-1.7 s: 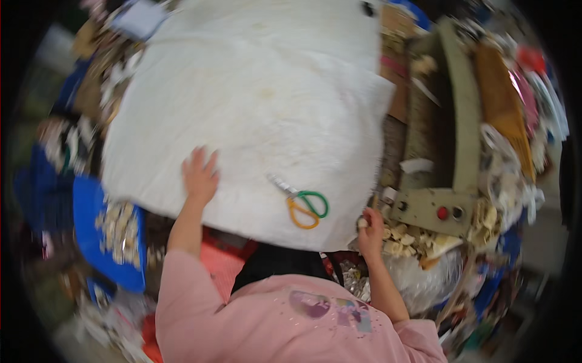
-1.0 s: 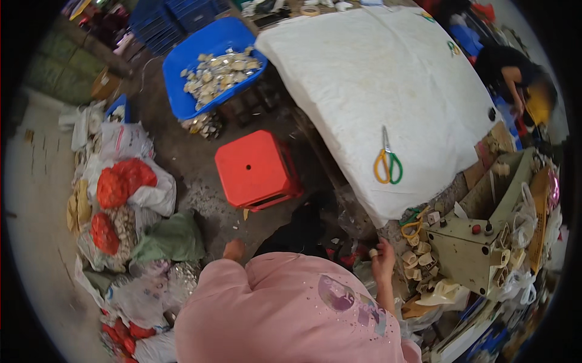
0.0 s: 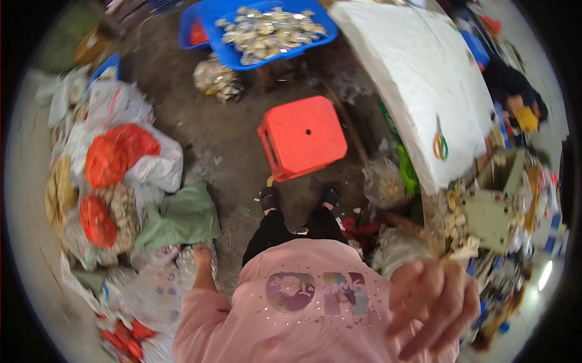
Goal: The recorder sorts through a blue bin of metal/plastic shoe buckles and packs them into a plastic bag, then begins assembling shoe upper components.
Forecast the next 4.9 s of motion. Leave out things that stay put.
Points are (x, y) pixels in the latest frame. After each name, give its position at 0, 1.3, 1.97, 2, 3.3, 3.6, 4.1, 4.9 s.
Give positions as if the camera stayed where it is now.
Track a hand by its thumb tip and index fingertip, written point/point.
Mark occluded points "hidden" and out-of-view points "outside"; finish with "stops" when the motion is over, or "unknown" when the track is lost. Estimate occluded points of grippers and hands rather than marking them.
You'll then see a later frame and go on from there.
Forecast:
clear plastic bag: hidden hidden hidden hidden (400, 318) (405, 314) (425, 339) (476, 254)
left hand: (205, 247)/(205, 246) (318, 161)/(327, 149) (304, 124)/(297, 112) (304, 124)/(298, 112) (338, 172)/(337, 166) (381, 207)/(384, 205) (392, 217)/(392, 214) (480, 232)/(482, 231)
right hand: (443, 338)/(434, 342) (360, 143)/(360, 136) (362, 140)/(365, 136) (360, 146)/(363, 141) (403, 330)/(405, 331) (410, 323)/(410, 324) (425, 354)/(426, 354) (428, 298)/(433, 292)

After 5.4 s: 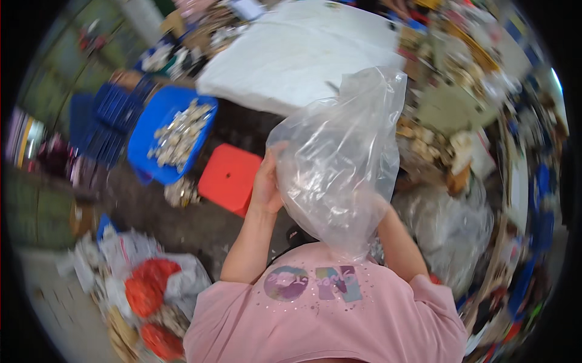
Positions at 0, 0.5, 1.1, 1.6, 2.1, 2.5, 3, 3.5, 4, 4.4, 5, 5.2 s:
clear plastic bag: (338, 163) (248, 176) (328, 163) (319, 200) (265, 223) (213, 183) (289, 225) (334, 222) (382, 206) (410, 225) (369, 231) (355, 224)
large translucent plastic sack: (446, 231) (446, 231) (446, 231) (446, 231) (446, 231) (446, 231) (446, 231) (446, 231) (446, 231) (446, 231) (442, 226) (431, 217)
left hand: (269, 152)/(284, 143) (214, 223)/(211, 218) (236, 186)/(235, 178) (284, 188)/(284, 176) (225, 224)/(227, 231) (124, 190)/(132, 186) (252, 254)/(253, 257) (275, 213)/(277, 218) (406, 221)/(407, 228) (399, 188)/(400, 194) (348, 199)/(349, 204) (337, 197)/(336, 203)
right hand: (349, 181)/(342, 170) (281, 145)/(274, 138) (396, 141)/(393, 132) (356, 202)/(351, 192) (320, 230)/(312, 226) (321, 159)/(308, 157) (341, 227)/(335, 222) (367, 250)/(367, 245) (378, 245)/(382, 229) (455, 241)/(458, 238) (429, 250)/(429, 247) (435, 234)/(435, 234)

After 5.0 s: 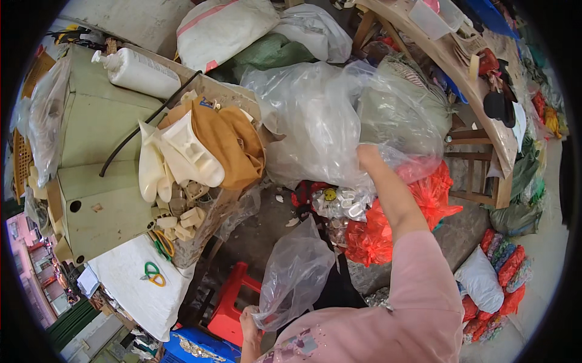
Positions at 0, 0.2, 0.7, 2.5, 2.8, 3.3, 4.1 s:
clear plastic bag: (296, 272) (285, 281) (284, 282) (233, 295) (328, 290) (268, 286) (263, 324)
crumpled clear plastic bag: hidden hidden hidden (298, 280) (509, 157) (383, 125) (381, 122)
large translucent plastic sack: (332, 123) (316, 123) (335, 131) (325, 126) stops
left hand: (251, 307)/(256, 311) (248, 315)/(254, 317) (252, 307)/(258, 310) (269, 277)/(278, 255) (273, 288)/(270, 255) (268, 307)/(265, 296) (273, 330)/(270, 323)
right hand: (360, 160)/(356, 154) (342, 126)/(342, 122) (355, 135)/(354, 134) (317, 305)/(312, 273) (496, 211)/(497, 193) (381, 119)/(376, 119) (403, 171)/(407, 159)

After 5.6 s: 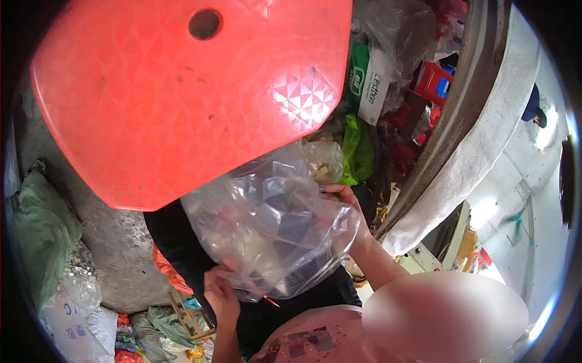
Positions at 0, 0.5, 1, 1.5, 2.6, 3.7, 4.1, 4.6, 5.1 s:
clear plastic bag: (271, 227) (252, 311) outside hidden (533, 297) (516, 286) (428, 31) outside hidden
left hand: (230, 277)/(230, 274) outside/(139, 340) outside unknown
right hand: (329, 208)/(325, 189) (341, 305)/(307, 269) unknown

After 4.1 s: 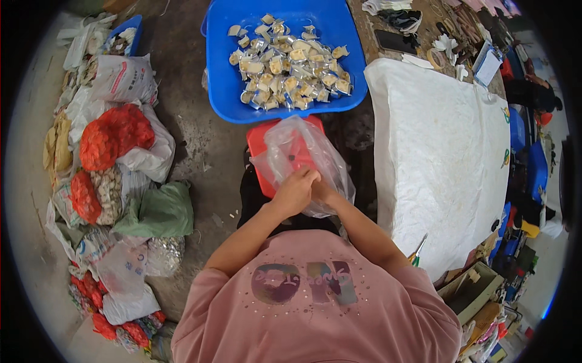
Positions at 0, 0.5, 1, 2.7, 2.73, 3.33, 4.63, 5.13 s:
clear plastic bag: (303, 163) (297, 151) (288, 121) stops
handful of silver and cream shoe parts: hidden hidden hidden hidden hidden (253, 95) (285, 137) hidden
handful of silver and cream shoe parts: hidden hidden hidden (338, 80) (338, 80) (337, 82) (305, 142) hidden
handful of silver and cream shoe parts: hidden hidden hidden hidden hidden hidden (261, 92) (263, 104)
left hand: (309, 187)/(318, 175) (283, 169)/(285, 152) (274, 143)/(275, 137) (278, 155)/(290, 149) (278, 155)/(290, 147) (254, 106)/(248, 91) (277, 151)/(288, 137) (275, 113)/(263, 105)
right hand: (303, 199)/(302, 171) (305, 174)/(306, 152) (289, 147)/(288, 126) (314, 160)/(316, 144) (315, 160)/(316, 142) (325, 84)/(345, 79) (311, 158)/(311, 144) (306, 93)/(321, 85)

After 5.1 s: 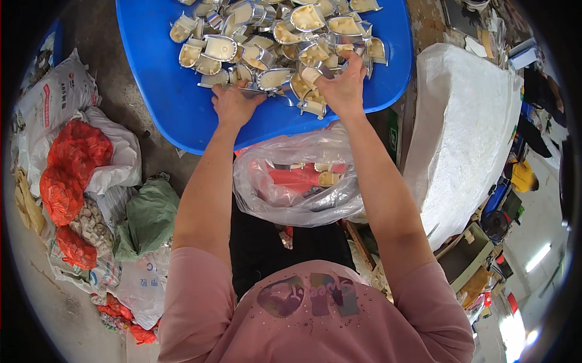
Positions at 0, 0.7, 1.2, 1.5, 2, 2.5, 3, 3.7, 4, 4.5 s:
handful of silver and cream shoe parts: (241, 89) (242, 160) (306, 188) hidden hidden hidden hidden hidden hidden hidden
handful of silver and cream shoe parts: (332, 68) (389, 118) (335, 181) hidden hidden hidden hidden hidden hidden hidden
handful of silver and cream shoe parts: hidden (238, 95) (238, 95) (236, 85) (269, 174) (289, 179) (289, 179) hidden hidden hidden
handful of silver and cream shoe parts: hidden (333, 95) (333, 95) (320, 87) (332, 121) (327, 175) (327, 175) hidden hidden hidden
handful of silver and cream shoe parts: hidden hidden hidden hidden hidden (193, 58) (199, 55) (301, 172) (292, 179) hidden
handful of silver and cream shoe parts: hidden hidden hidden hidden hidden (340, 30) (338, 36) (329, 167) (328, 174) hidden
handful of silver and cream shoe parts: hidden hidden hidden hidden hidden hidden hidden hidden (346, 52) (316, 77)
left hand: (261, 99)/(239, 86) (246, 159)/(258, 138) (268, 146)/(269, 123) (263, 102)/(256, 70) (272, 201)/(284, 152) (268, 185)/(275, 153) (231, 70)/(214, 50) (307, 211)/(319, 193) (258, 107)/(252, 78) (256, 90)/(255, 72)
right hand: (314, 74)/(336, 58) (403, 97)/(393, 89) (338, 151)/(341, 124) (289, 104)/(305, 79) (330, 140)/(320, 124) (348, 172)/(340, 136) (331, 52)/(338, 20) (328, 202)/(323, 170) (344, 100)/(348, 54) (329, 87)/(328, 62)

